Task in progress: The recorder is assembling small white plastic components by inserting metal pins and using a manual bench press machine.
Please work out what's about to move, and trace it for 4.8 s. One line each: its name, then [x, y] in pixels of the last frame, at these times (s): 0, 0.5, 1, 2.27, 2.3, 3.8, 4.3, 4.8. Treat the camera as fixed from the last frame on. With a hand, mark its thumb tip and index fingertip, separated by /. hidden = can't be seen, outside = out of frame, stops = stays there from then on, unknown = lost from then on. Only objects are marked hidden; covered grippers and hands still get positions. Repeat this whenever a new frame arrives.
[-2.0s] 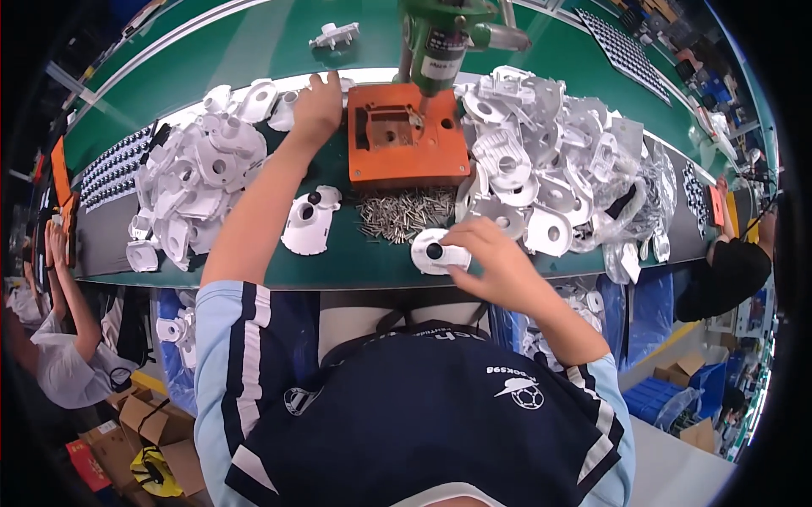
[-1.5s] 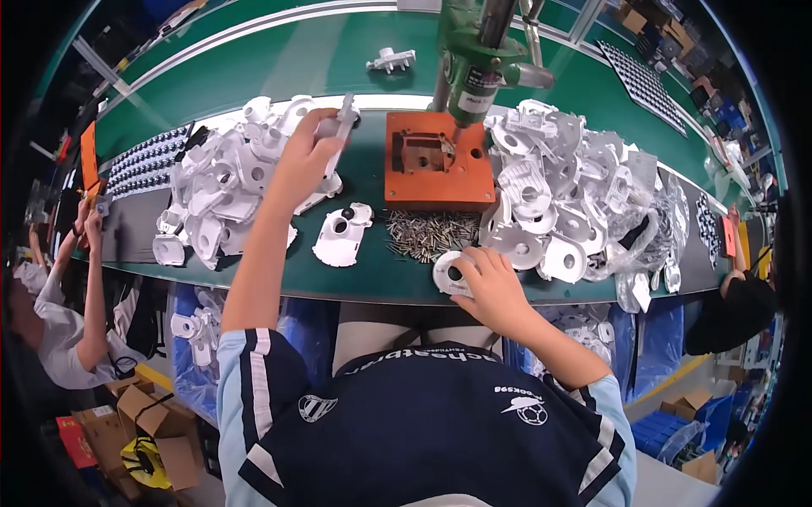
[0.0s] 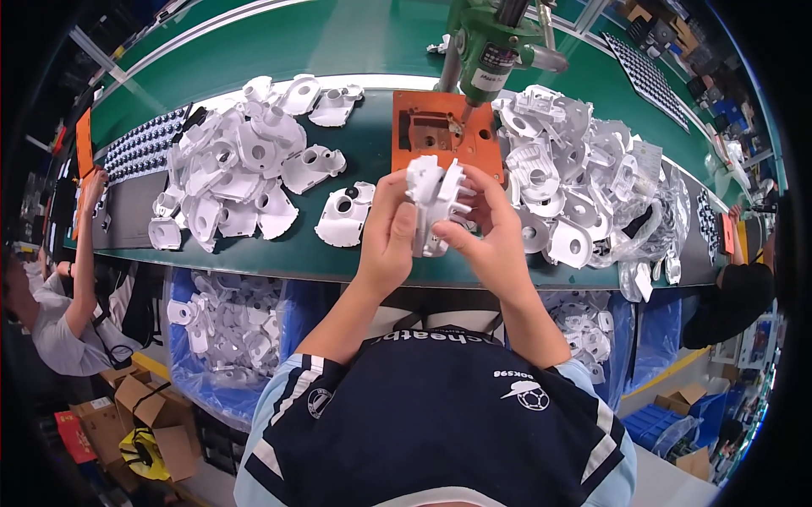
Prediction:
white plastic housing with socket: [421, 196] [432, 201] [434, 203] [457, 217] [457, 217] [437, 131] stops
white plastic cover plate: [447, 205] [448, 206] [449, 208] [468, 223] [468, 223] [444, 142] stops
left hand: [410, 207]/[418, 174] [419, 208]/[427, 183] [419, 210]/[429, 185] [445, 245]/[456, 203] [450, 252]/[458, 202] [417, 150]/[422, 142] [429, 150]/[429, 140] [447, 186]/[438, 144]
right hand: [435, 226]/[460, 167] [429, 237]/[459, 166] [430, 241]/[455, 172] [436, 251]/[463, 187] [435, 251]/[464, 188] [525, 191]/[530, 165] [524, 178]/[521, 163] [471, 154]/[466, 128]

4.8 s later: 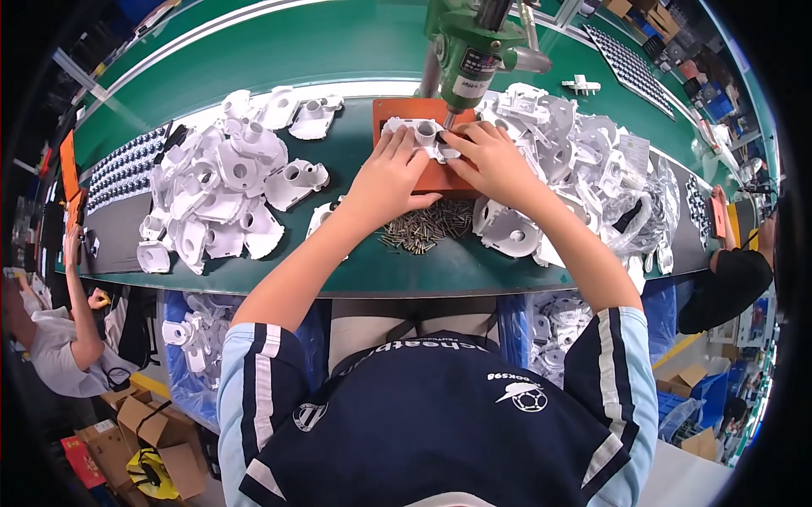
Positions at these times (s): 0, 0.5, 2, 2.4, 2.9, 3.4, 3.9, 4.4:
white plastic housing with socket: [424, 137] [417, 134] [431, 130] [432, 137] [418, 104] [353, 42] [345, 58] [345, 58]
white plastic cover plate: [429, 147] [422, 143] [439, 141] [439, 147] [416, 113] [354, 46] [346, 64] [346, 64]
white plastic cover plate: hidden hidden hidden hidden hidden hidden [520, 100] [571, 116]
metal press lever: [529, 23] [529, 23] [594, 119] [590, 26] [527, 19] stops
left hand: [432, 194]/[420, 152] [436, 197]/[434, 141] [430, 198]/[428, 154] [428, 148]/[419, 105] [408, 120]/[414, 95] [364, 53]/[343, 30] [355, 237]/[335, 204] [316, 202]/[346, 196]
right hand: [454, 161]/[447, 134] [461, 172]/[453, 139] [639, 293]/[639, 272] unknown

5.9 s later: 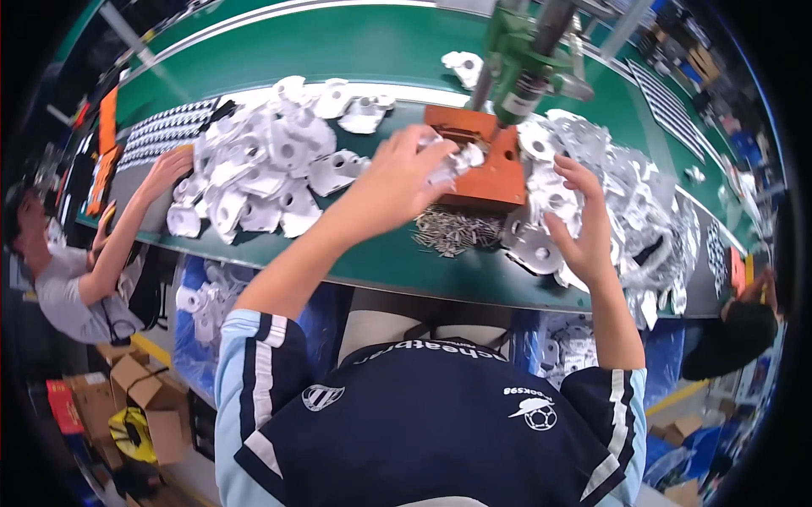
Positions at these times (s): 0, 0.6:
white plastic housing with socket: [450, 156] [486, 144]
white plastic cover plate: [454, 164] [483, 157]
left hand: [445, 186]/[452, 148] [461, 161]/[480, 143]
right hand: [550, 216]/[565, 168] [582, 236]/[580, 222]

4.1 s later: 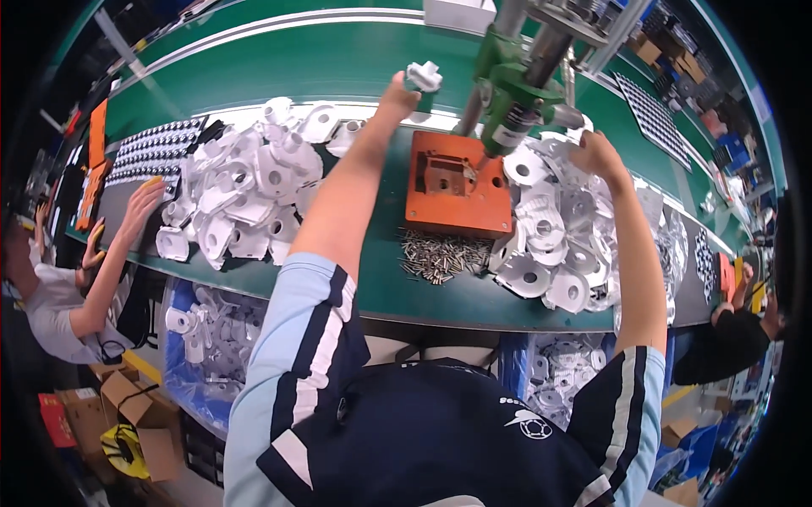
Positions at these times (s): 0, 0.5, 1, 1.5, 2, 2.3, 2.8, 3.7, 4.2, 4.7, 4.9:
white plastic housing with socket: [422, 79] [633, 143] stops
white plastic cover plate: [422, 87] [632, 147] stops
white plastic housing with socket: [346, 137] [366, 128] [378, 144] [432, 210] [448, 231] [464, 239] [457, 165] [476, 176] [474, 175] [471, 178] [466, 176]
white plastic cover plate: hidden [602, 158] [531, 235] [458, 245] [465, 244] [477, 254] [464, 176] [485, 190] [483, 188] stops
left hand: [412, 87]/[403, 72] [378, 147]/[364, 122] [383, 146]/[384, 130] [422, 230]/[429, 192] [463, 273]/[442, 207] [463, 271]/[468, 217] [444, 179]/[459, 155] [464, 197]/[479, 176] [463, 195]/[477, 177] [451, 198]/[470, 177] [463, 213]/[469, 173]
right hand: [570, 151]/[582, 149] [608, 152]/[611, 137] [548, 219]/[546, 186] [471, 216]/[476, 186] [457, 235]/[483, 184] [473, 260]/[486, 188] [599, 236]/[597, 215] [586, 248]/[575, 239] [583, 256]/[574, 246] [589, 251]/[579, 243] [596, 237]/[586, 228]

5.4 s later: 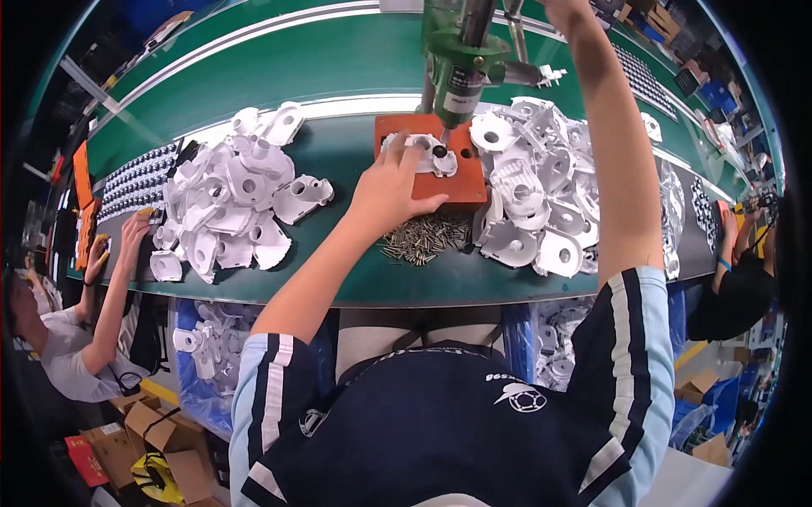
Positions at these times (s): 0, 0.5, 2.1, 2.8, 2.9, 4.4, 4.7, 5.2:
white plastic housing with socket: [422, 152] [416, 151] [346, 89] [508, 99] stops
white plastic cover plate: [431, 164] [427, 163] [346, 105] [508, 103] stops
white plastic housing with socket: [302, 198] [302, 198] [302, 198] [298, 197] [300, 197] [422, 245] [423, 246] [429, 243]
metal press lever: [515, 28] [572, 49] [510, 34] stops
left hand: [438, 196]/[416, 141] [434, 212]/[421, 155] [353, 98]/[333, 84] [309, 212]/[301, 180] [312, 213]/[303, 181] [413, 237]/[414, 221] [411, 241]/[420, 231] [420, 254]/[426, 237]
right hand: outside [696, 113]/[697, 142] [544, 109]/[542, 92] [560, 129]/[546, 97] [562, 128]/[548, 92] [466, 229]/[449, 203] [458, 232]/[444, 207] [445, 244]/[444, 192]

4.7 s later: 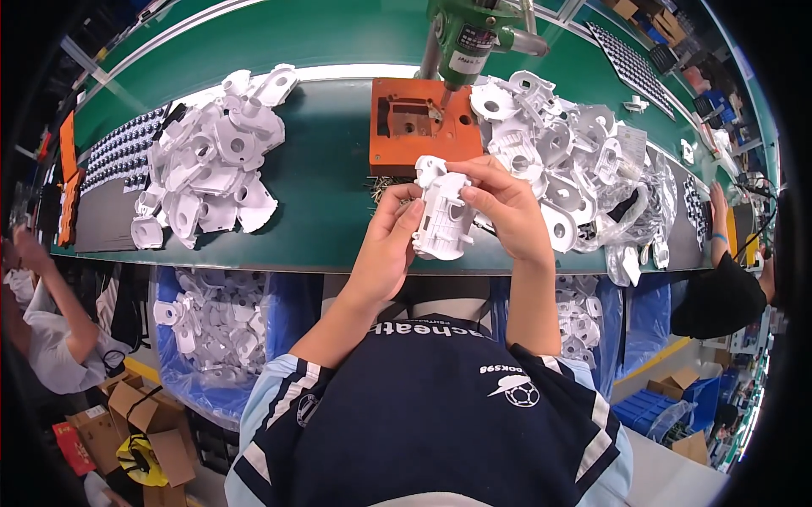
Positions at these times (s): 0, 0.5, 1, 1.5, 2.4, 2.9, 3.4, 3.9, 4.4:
white plastic housing with socket: [430, 199] [437, 197] [412, 120] [413, 113] stops
white plastic cover plate: [445, 218] [443, 205] [421, 130] [422, 123] stops
left hand: [412, 200]/[422, 191] [422, 213]/[429, 197] [400, 141]/[405, 130] [416, 143]/[413, 123] [434, 173]/[420, 128] stops
right hand: [463, 195]/[450, 168] [447, 207]/[450, 153] [511, 199]/[513, 190] [590, 224]/[592, 219] [476, 118]/[465, 111] [450, 119]/[451, 110] [457, 118]/[456, 112] [447, 127]/[444, 114] [447, 144]/[444, 131]

